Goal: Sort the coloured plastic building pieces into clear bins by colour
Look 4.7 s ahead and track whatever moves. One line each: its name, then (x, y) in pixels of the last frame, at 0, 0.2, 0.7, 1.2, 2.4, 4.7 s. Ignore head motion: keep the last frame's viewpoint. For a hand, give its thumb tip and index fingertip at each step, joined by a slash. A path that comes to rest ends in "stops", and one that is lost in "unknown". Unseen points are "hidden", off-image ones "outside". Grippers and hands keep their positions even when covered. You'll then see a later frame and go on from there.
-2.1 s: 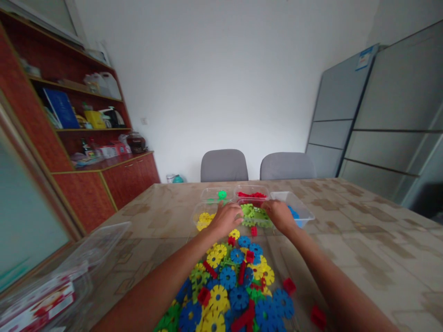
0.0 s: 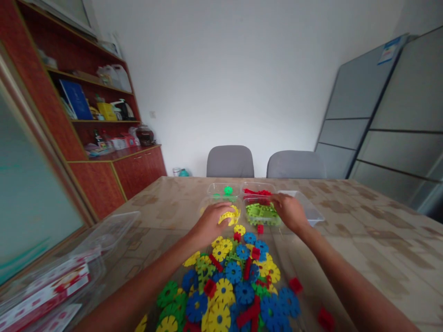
bunch of blue flower discs: (244, 292) (244, 292) (244, 292) (244, 292) (275, 325) (281, 331)
blue flower disc: (197, 306) (197, 306) (197, 306) hidden (242, 293) outside
left hand: (227, 219)/(236, 213) (201, 256)/(211, 235) (187, 327)/(208, 280) unknown
right hand: (274, 202)/(269, 203) (283, 229)/(278, 231) (279, 287)/(266, 285) (254, 279)/(247, 286) (291, 318)/(272, 312) outside/(268, 317)

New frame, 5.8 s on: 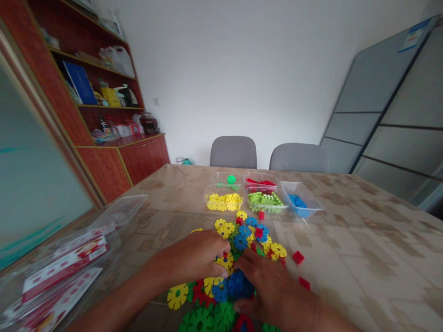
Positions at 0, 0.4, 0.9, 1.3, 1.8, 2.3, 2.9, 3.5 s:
bunch of blue flower discs: (240, 285) (240, 282) (263, 238) (302, 192) (296, 202) stops
small red cube: hidden hidden hidden hidden (229, 251) (229, 258) (227, 252) (241, 257)
small red building pieces: hidden hidden hidden hidden (251, 251) (251, 251) (246, 251) (274, 264)
left hand: (222, 276)/(225, 261) (223, 275)/(222, 267) (222, 275)/(227, 264) (224, 273)/(231, 258) (216, 259)/(227, 241) (222, 274)/(236, 253) (224, 259)/(229, 259) (243, 264)/(248, 265)
right hand: (241, 310)/(232, 271) (244, 304)/(229, 267) (266, 247)/(256, 239) (300, 192)/(299, 190) (309, 215)/(300, 212) (280, 277)/(267, 276) (247, 251)/(241, 256) (275, 277)/(273, 271)

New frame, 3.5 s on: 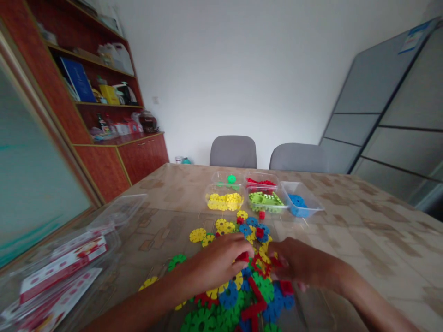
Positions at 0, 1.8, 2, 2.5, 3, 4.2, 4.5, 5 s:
stack of yellow flower discs: hidden (216, 284) (216, 284) (216, 284) (218, 291) (198, 271) (195, 268) (197, 264)
few yellow flower discs: hidden hidden hidden (233, 276) (233, 276) (245, 274) (241, 275) (241, 274)
left hand: (244, 264)/(249, 265) (228, 209)/(233, 204) (204, 249)/(219, 243) (203, 306)/(224, 260) (219, 318)/(227, 284) unknown
right hand: (276, 276)/(274, 271) (274, 218)/(269, 219) (268, 243)/(257, 236) (262, 292)/(246, 261) (252, 269)/(243, 269) (247, 269)/(248, 272) (246, 277)/(235, 271) (251, 280)/(244, 271)

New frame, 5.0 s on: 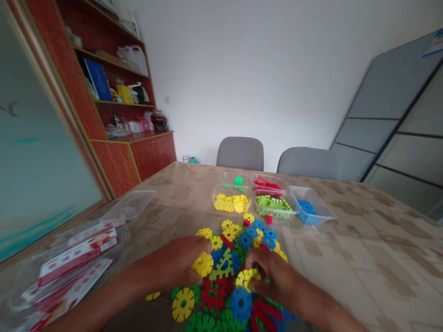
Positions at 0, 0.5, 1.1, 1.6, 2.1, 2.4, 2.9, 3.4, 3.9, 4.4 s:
stack of yellow flower discs: (203, 264) (220, 199) hidden hidden hidden hidden hidden hidden hidden hidden
few yellow flower discs: (247, 278) (250, 263) (258, 229) hidden hidden hidden hidden hidden hidden hidden
small bunch of yellow flower discs: (204, 233) (204, 233) (204, 233) (204, 233) (204, 233) (204, 233) (201, 238) (197, 242) (196, 242) (199, 233)
left hand: (193, 280)/(209, 258) (221, 208)/(223, 199) (163, 269)/(181, 241) unknown
right hand: (257, 286)/(250, 275) (253, 265)/(260, 265) (258, 228)/(267, 232) (242, 193)/(241, 193) (281, 239)/(272, 236) (269, 249)/(261, 239) (248, 217)/(250, 219) (248, 220)/(251, 219) (243, 226)/(247, 227) (247, 232)/(246, 231)

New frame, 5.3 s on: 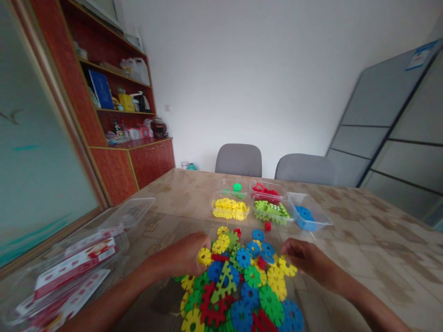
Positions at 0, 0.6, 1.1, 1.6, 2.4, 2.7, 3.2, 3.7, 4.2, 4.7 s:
small bunch of yellow flower discs: (204, 256) (202, 256) (200, 257) (198, 255) (202, 263) (200, 264) (197, 248) (223, 193) hidden hidden
bunch of yellow flower discs: (277, 279) (277, 281) (274, 277) (271, 280) (279, 291) (278, 291) (285, 280) (279, 257) (270, 235) hidden
left hand: (198, 269)/(206, 255) (196, 271)/(209, 252) (193, 269)/(204, 255) (189, 265)/(205, 252) (192, 276)/(208, 257) (192, 274)/(203, 259) (195, 257)/(201, 252) (229, 193)/(227, 189) (195, 226)/(195, 228) (189, 242)/(192, 243)
right hand: (281, 258)/(284, 260) (283, 300)/(264, 273) (281, 282)/(269, 282) (268, 291)/(257, 276) (294, 306)/(272, 284) (294, 312)/(276, 288) (291, 291)/(281, 285) (278, 263)/(283, 267) (267, 234)/(273, 241) (248, 198)/(246, 199)

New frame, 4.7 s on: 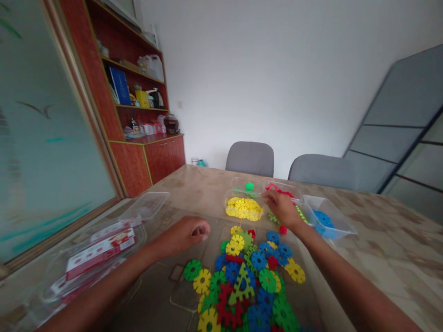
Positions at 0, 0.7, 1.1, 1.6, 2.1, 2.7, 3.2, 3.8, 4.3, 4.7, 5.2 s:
green flower disc: (192, 269) (197, 263) (212, 285) (212, 297) (214, 284) (213, 276) (214, 267) (190, 300) (194, 296) (266, 305) (262, 239)
green flower disc: (267, 280) (267, 280) (291, 311) (274, 289) (297, 287) (299, 321) (293, 290) (296, 288) (297, 296) (294, 315) (274, 245)
left hand: (204, 239)/(207, 240) (188, 274)/(199, 261) (205, 306)/(220, 286) outside/(229, 282) (209, 309)/(226, 287) (216, 276)/(224, 277) (216, 264)/(220, 267) (183, 296)/(199, 290) (192, 299)/(197, 289) (269, 312)/(261, 287) (266, 236)/(261, 236)
right hand: (264, 198)/(261, 199) (298, 327)/(291, 309) (293, 309)/(304, 307) (273, 301)/(265, 274) (290, 291)/(290, 287) outside/(292, 313) (289, 301)/(283, 296) (295, 294)/(286, 288) (287, 293)/(295, 299) (281, 303)/(282, 301) (289, 268)/(282, 278)

